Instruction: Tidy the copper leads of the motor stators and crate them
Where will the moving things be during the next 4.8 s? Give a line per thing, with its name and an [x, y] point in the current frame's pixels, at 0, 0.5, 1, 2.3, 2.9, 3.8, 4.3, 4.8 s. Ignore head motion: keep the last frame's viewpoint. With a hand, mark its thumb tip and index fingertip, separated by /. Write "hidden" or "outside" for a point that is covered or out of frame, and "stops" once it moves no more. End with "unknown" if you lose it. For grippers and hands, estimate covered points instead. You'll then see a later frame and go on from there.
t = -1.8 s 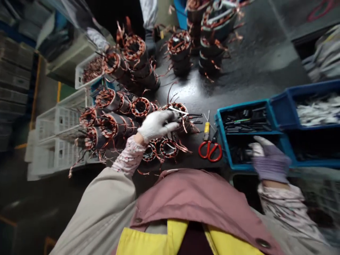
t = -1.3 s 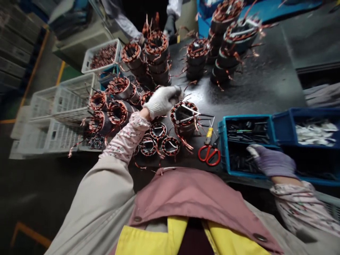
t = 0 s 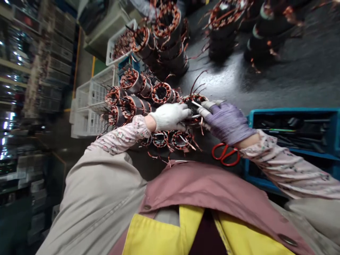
copper-wound motor stator: [194, 115] [193, 114] hidden [201, 128] [200, 126] [197, 124] [203, 125] [204, 123]
left hand: [187, 123]/[190, 118] [182, 120]/[187, 110] [207, 102]/[205, 110] [206, 102]/[205, 104] [196, 117]/[195, 119] [192, 134]/[190, 136] [196, 120]/[195, 122] [180, 110]/[186, 111]
right hand: [202, 118]/[198, 108] [201, 119]/[197, 109] [205, 118]/[200, 111] [206, 119]/[206, 111] [204, 135]/[201, 122] [198, 137]/[200, 128] [216, 105]/[204, 103] [197, 137]/[195, 131]

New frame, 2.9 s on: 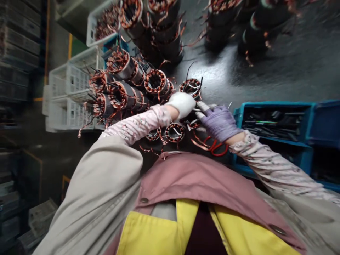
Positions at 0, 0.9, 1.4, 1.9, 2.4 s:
copper-wound motor stator: [192, 119] [191, 117] [195, 116] [194, 115] [227, 87]
left hand: [191, 109]/[190, 112] [187, 126]/[184, 129] [190, 112]/[189, 114] [174, 102]/[180, 102] [194, 118]/[194, 108]
right hand: [198, 127]/[195, 114] [192, 129]/[194, 120] [213, 96]/[199, 95] [191, 129]/[189, 124] [216, 98]/[223, 95]

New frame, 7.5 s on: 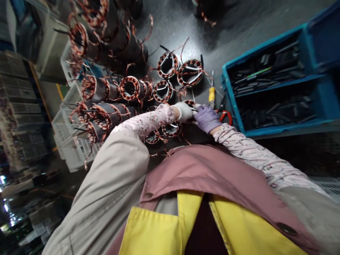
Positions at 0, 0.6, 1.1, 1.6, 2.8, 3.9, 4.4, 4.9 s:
copper-wound motor stator: [190, 111] [187, 110] [181, 108] [178, 99] hidden [164, 93] stops
black and green marker pen: [256, 74] [256, 74] [256, 74] [256, 74] [256, 74] hidden [193, 52] [191, 52]
left hand: [184, 122]/[187, 120] [190, 122]/[188, 123] [198, 110]/[198, 113] [182, 110]/[182, 108] [190, 70]/[187, 68] [184, 129]/[193, 130] [177, 127]/[183, 130] [176, 124]/[183, 127]
right hand: [194, 116]/[193, 114] [194, 116]/[194, 115] [190, 116]/[191, 114] [178, 91]/[177, 95] outside unknown

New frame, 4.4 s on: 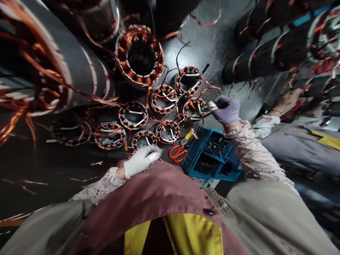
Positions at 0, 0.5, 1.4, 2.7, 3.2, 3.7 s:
black and green marker pen: [219, 106] [222, 108] [224, 107] [180, 98] [181, 117] [181, 135]
left hand: [160, 153]/[160, 154] [162, 149]/[161, 150] [160, 146]/[160, 150] [156, 152]/[157, 155] [148, 158]/[150, 160] [151, 168]/[154, 166]
right hand: [209, 105]/[215, 107] [208, 107]/[215, 110] [210, 102]/[219, 106] [169, 101]/[173, 100] unknown

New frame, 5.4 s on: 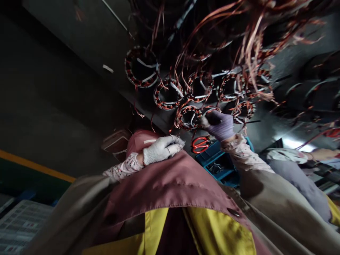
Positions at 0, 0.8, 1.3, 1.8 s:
black and green marker pen: [211, 119] [180, 98] [163, 77] [149, 67]
left hand: [181, 146]/[182, 146] [173, 143]/[175, 143] [164, 140]/[167, 140] [156, 137]/[161, 136]
right hand: [200, 119]/[206, 121] [170, 97]/[176, 98] [143, 75]/[155, 79] [138, 67]/[147, 70]

